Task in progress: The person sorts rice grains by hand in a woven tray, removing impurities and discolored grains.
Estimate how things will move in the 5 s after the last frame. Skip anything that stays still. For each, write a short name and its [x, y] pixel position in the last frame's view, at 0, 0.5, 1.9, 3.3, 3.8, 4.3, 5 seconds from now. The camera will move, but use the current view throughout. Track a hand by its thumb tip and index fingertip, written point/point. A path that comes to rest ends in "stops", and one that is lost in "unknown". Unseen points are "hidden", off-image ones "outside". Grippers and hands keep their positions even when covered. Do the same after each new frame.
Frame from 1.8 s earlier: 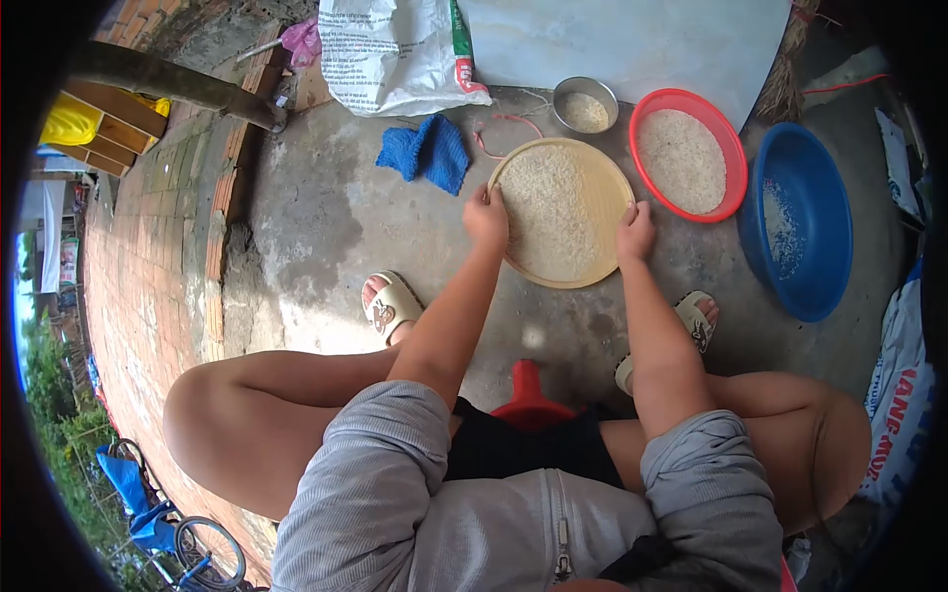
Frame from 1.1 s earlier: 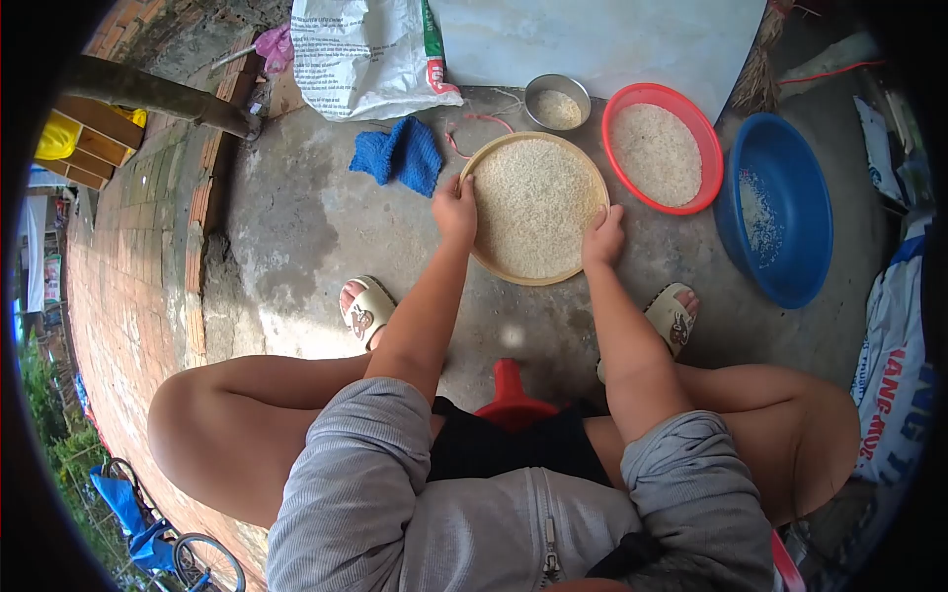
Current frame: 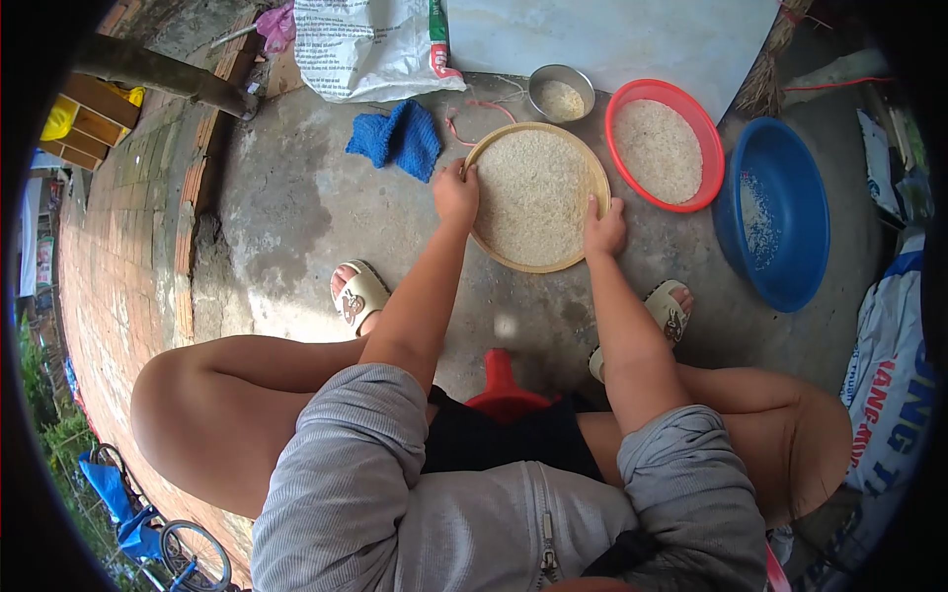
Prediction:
round woven tray of rice: [536, 197] [508, 196] stops
left hand: [472, 167]/[464, 161] [529, 179]/[531, 159] [549, 197]/[549, 192] [540, 225]/[546, 217] [572, 184]/[580, 177] [544, 170]/[548, 157] [568, 156]/[566, 143]
right hand: [593, 196]/[610, 205] [580, 196]/[590, 199] [583, 168]/[562, 171] [607, 173]/[593, 172] [574, 165]/[560, 169] [591, 173]/[579, 178] [575, 164]/[555, 164]

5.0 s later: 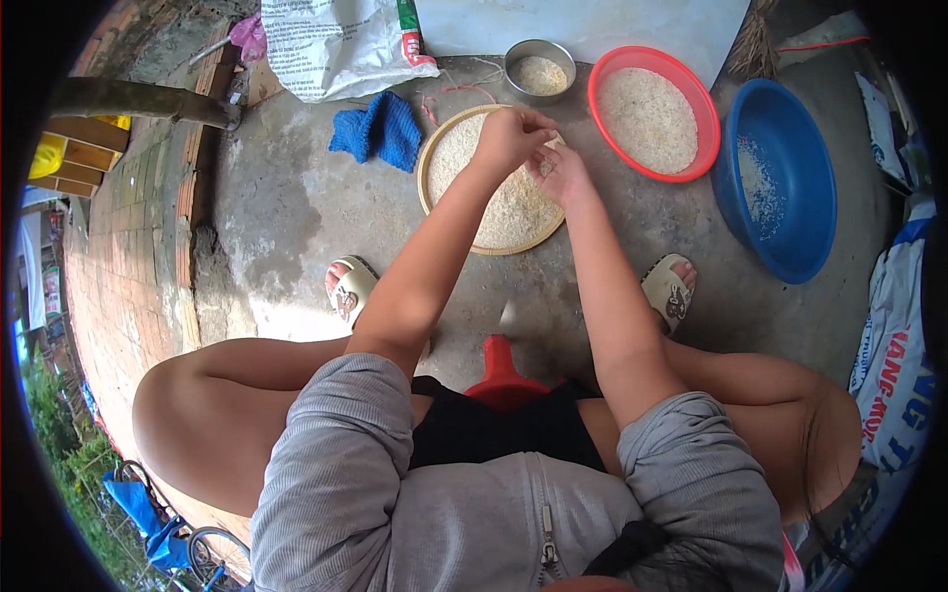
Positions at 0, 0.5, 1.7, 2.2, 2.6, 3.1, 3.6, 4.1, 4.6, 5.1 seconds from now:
left hand: [547, 132]/[545, 119] [503, 191]/[505, 172] [531, 203]/[532, 195] [543, 144]/[540, 125] [554, 204]/[561, 192] [564, 153]/[568, 143] [552, 217]/[560, 207] [547, 151]/[548, 139] [477, 115]/[474, 107] [518, 163]/[520, 147]
right hand: [559, 140]/[538, 141] [564, 142]/[546, 142] [586, 145]/[565, 148] [570, 141]/[552, 146] [594, 144]/[574, 145] [569, 136]/[549, 138] [586, 150]/[568, 147] [565, 147]/[547, 148] [576, 62]/[559, 81] [577, 149]/[573, 146]

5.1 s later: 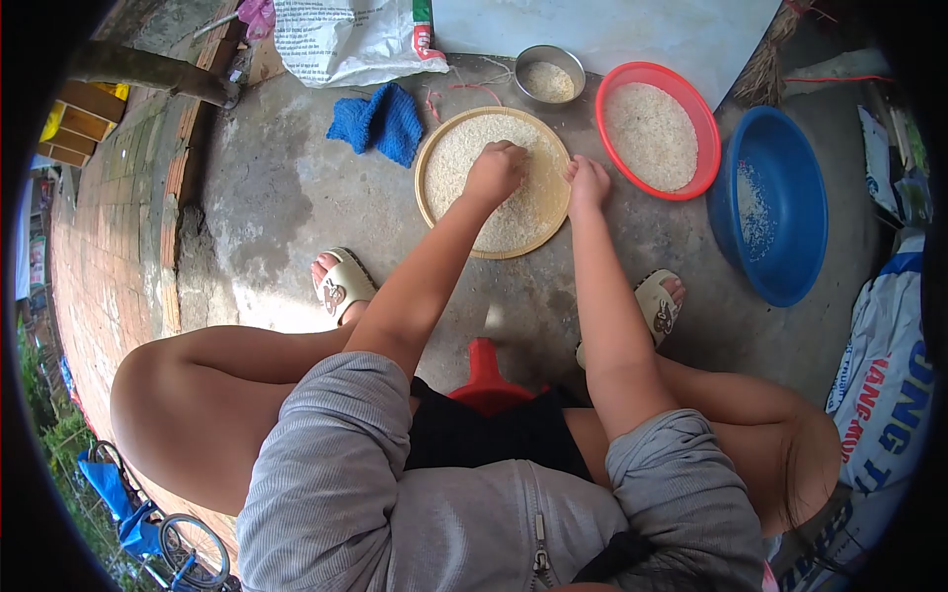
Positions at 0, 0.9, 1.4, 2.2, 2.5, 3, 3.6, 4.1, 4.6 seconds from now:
left hand: [520, 167]/[523, 152] [548, 171]/[552, 157] [491, 158]/[491, 150] [517, 218]/[518, 212] [536, 184]/[542, 175] [525, 229]/[530, 225] [534, 218]/[540, 205] [553, 184]/[557, 178] [535, 234]/[541, 220]
right hand: [579, 159]/[575, 155] [547, 146]/[533, 139] [567, 82]/[586, 103] [563, 156]/[562, 157] [543, 155]/[526, 156] [587, 164]/[567, 156] [589, 159]/[572, 155] [564, 162]/[547, 166] [592, 162]/[576, 158]

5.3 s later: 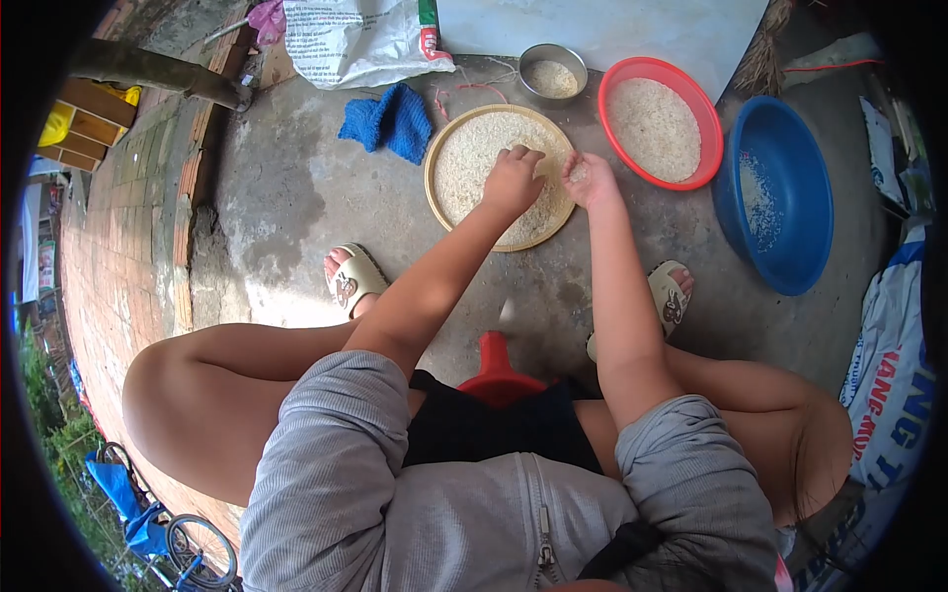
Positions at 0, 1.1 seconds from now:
left hand: [541, 174]/[540, 156] [558, 220]/[566, 204]

